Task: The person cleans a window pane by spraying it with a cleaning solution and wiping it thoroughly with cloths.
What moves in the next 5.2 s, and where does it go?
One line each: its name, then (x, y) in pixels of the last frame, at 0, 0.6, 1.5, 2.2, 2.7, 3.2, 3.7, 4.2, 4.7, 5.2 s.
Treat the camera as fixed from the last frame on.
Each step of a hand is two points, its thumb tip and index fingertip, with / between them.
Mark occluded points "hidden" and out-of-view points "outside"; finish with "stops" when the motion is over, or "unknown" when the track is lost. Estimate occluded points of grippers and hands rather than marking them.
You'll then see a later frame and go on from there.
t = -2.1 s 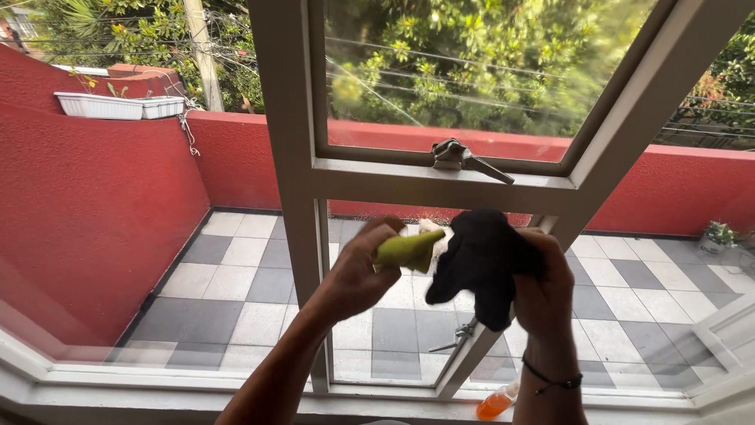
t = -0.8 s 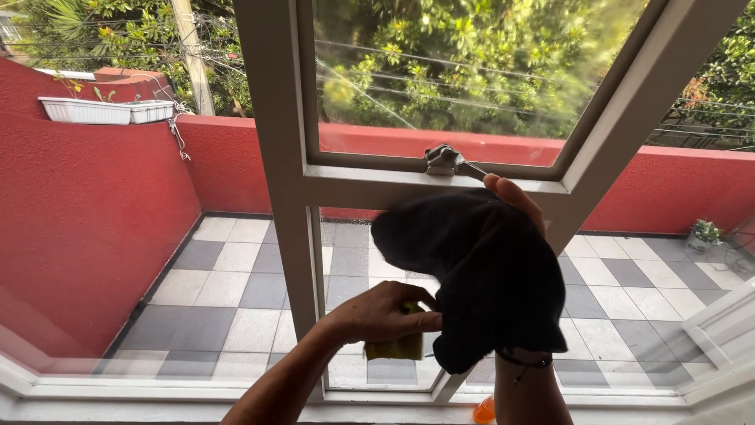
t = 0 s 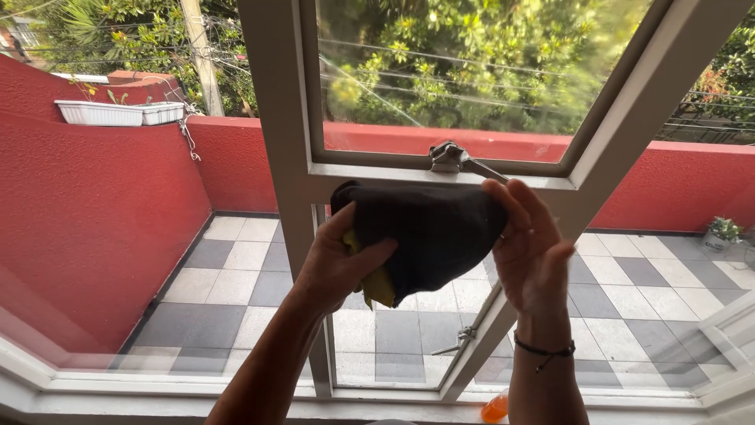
black cloth: (422, 230) (424, 268) (550, 120) (521, 125) (568, 137) (562, 138) (602, 67) (629, 19) (620, 20) (564, 222)
yellow-green sponge cloth: (373, 279) (371, 282) (372, 216) (375, 210) (341, 210) (307, 209) (309, 199) (307, 196) stops
left hand: (397, 244)/(389, 221) (399, 247)/(397, 230) (359, 197)/(371, 167) (387, 187)/(371, 167) (360, 229)/(381, 217) (373, 188)/(382, 158) (356, 179)/(374, 160) (354, 182)/(375, 162) (367, 191)/(378, 169) (363, 190)/(377, 169)
right hand: (557, 250)/(517, 184) (466, 284)/(466, 276) (524, 170)/(513, 150) (481, 146)/(466, 138) (537, 145)/(526, 147) (553, 135)/(538, 121) (578, 78)/(568, 63) (607, 18)/(594, 13) outside (570, 200)/(605, 195)

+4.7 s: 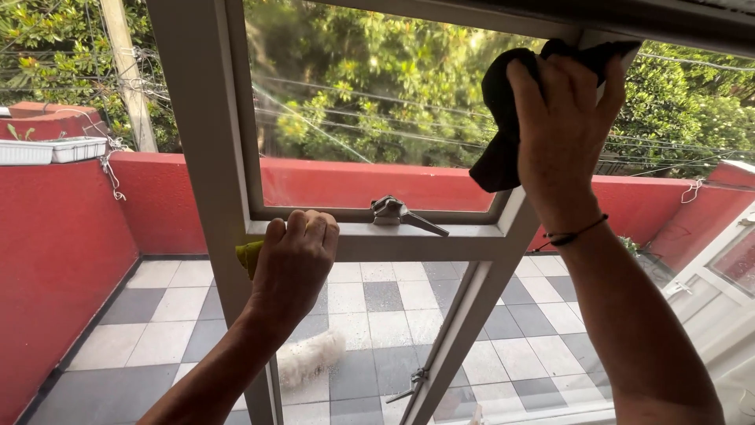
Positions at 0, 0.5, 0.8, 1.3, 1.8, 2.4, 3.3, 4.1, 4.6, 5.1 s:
black cloth: (531, 100) (502, 270) (483, 294) (443, 201) (464, 152) (461, 168) (467, 186) (490, 123) (460, 213) (453, 163)
right hand: (517, 81)/(512, 67) (506, 250)/(534, 244) (509, 263)/(512, 279) (469, 181)/(497, 176) (510, 108)/(535, 84) (452, 150)/(511, 150) (497, 156)/(517, 147) (526, 80)/(569, 57) (477, 208)/(499, 193) (468, 117)/(475, 99)

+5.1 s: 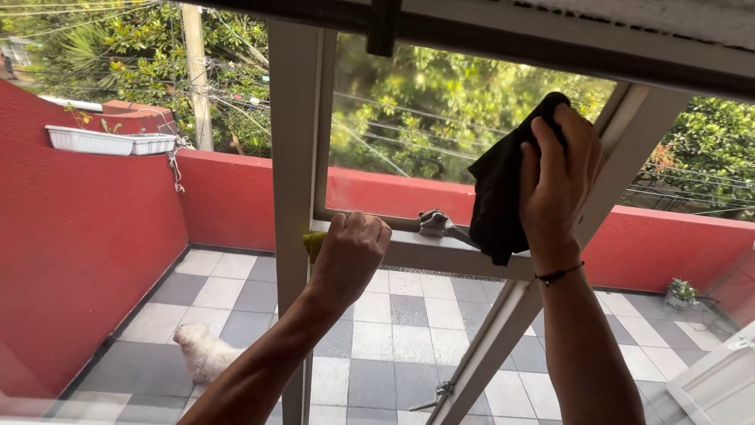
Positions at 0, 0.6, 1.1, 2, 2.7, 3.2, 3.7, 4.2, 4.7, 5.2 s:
black cloth: (510, 179) (553, 149) (484, 141) (459, 132) (380, 105) (404, 157) (392, 183) (385, 108) (531, 146) (409, 122)
yellow-green sponge cloth: (314, 244) (315, 247) (319, 244) (319, 248) (296, 275) (296, 273) (298, 273) (300, 264) (300, 260) (293, 259)
left hand: (363, 235)/(376, 226) (364, 238)/(378, 228) (366, 236)/(378, 230) (366, 242)/(374, 232) (337, 246)/(342, 220) (345, 249)/(351, 227) (347, 248)/(354, 225) (351, 238)/(351, 220) stops
right hand: (528, 140)/(536, 124) (567, 138)/(582, 99) (482, 91)/(501, 92) (424, 91)/(432, 63) (346, 110)/(330, 51) (356, 138)/(339, 129) (345, 165)/(324, 157) (354, 74)/(339, 74) (521, 117)/(550, 86) (370, 100)/(370, 89)

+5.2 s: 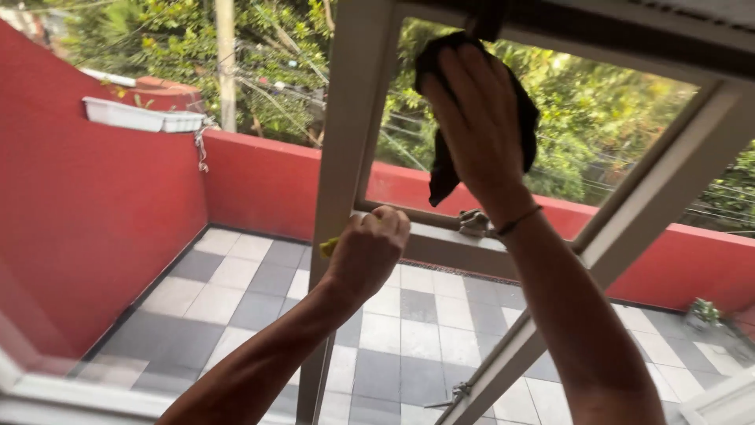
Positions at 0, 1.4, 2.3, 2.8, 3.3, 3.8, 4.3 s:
black cloth: (474, 116) (611, 163) (425, 192) (432, 180) (421, 165) (425, 164) (428, 148)
yellow-green sponge cloth: (329, 248) (327, 246) (330, 254) (290, 263) (295, 256) stops
left hand: (384, 229)/(391, 214) (381, 225)/(391, 215) (386, 242)/(392, 231) (351, 239)/(366, 217) (355, 233)/(365, 220) stops
right hand: (436, 90)/(436, 78) (613, 158)/(631, 124) (381, 215)/(368, 203) (377, 197)/(364, 184) (378, 160)/(371, 153) (381, 157)/(376, 160) (382, 151)/(381, 151)

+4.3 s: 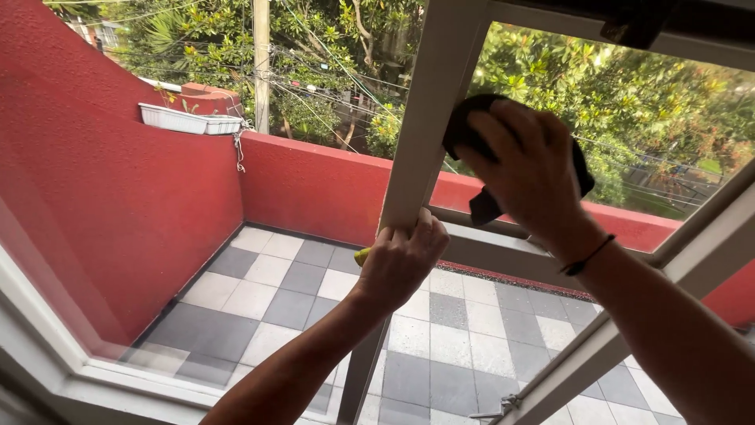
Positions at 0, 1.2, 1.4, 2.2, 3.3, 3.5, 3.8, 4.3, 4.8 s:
black cloth: (513, 151) (512, 189) (565, 201) (502, 181) (536, 100) (515, 170) (517, 199) (496, 192) (527, 206)
right hand: (463, 154)/(462, 154) (470, 217)/(471, 215) (517, 224)/(520, 226) (441, 198)/(451, 200) (480, 77)/(498, 64) (457, 156)/(463, 153) (470, 218)/(477, 219) (435, 206)/(446, 208) (471, 213)/(478, 217)

